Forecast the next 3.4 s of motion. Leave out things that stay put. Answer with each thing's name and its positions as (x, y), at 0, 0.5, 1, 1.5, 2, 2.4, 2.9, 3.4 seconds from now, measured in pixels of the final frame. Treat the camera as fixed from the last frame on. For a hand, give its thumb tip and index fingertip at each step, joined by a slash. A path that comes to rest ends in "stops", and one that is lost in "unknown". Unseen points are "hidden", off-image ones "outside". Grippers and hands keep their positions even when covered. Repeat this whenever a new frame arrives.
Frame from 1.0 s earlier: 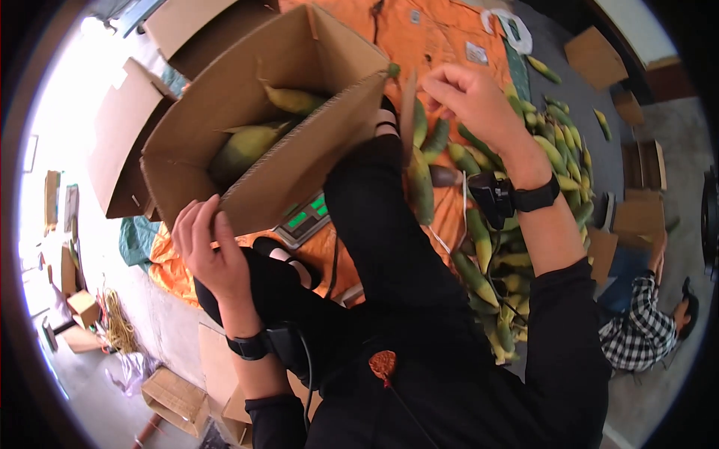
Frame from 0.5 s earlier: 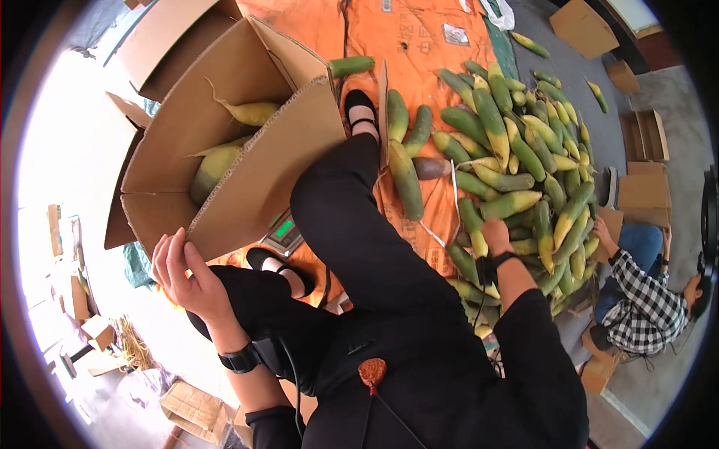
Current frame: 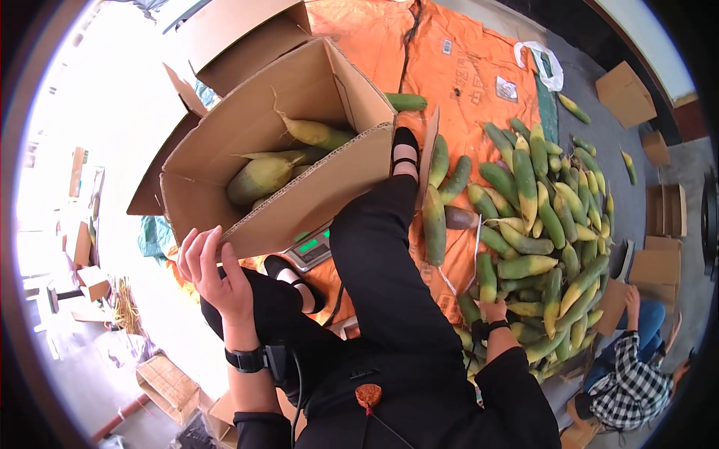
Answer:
green and yellow radish: (486, 280) (483, 271) (494, 213) (342, 80) (305, 167) stops
left hand: (222, 245)/(217, 231) (223, 243)/(217, 230) (217, 244)/(213, 234) (217, 240)/(212, 230) (209, 239)/(208, 231) (214, 241)/(210, 234) (215, 244)/(212, 232) (215, 254)/(204, 247)
right hand: (478, 299)/(491, 297) (491, 280)/(483, 285) (514, 241)/(505, 233) (359, 78)/(389, 78) (308, 127)/(320, 108) (456, 180)/(457, 184) (457, 188)/(459, 164) (386, 86)/(387, 72)

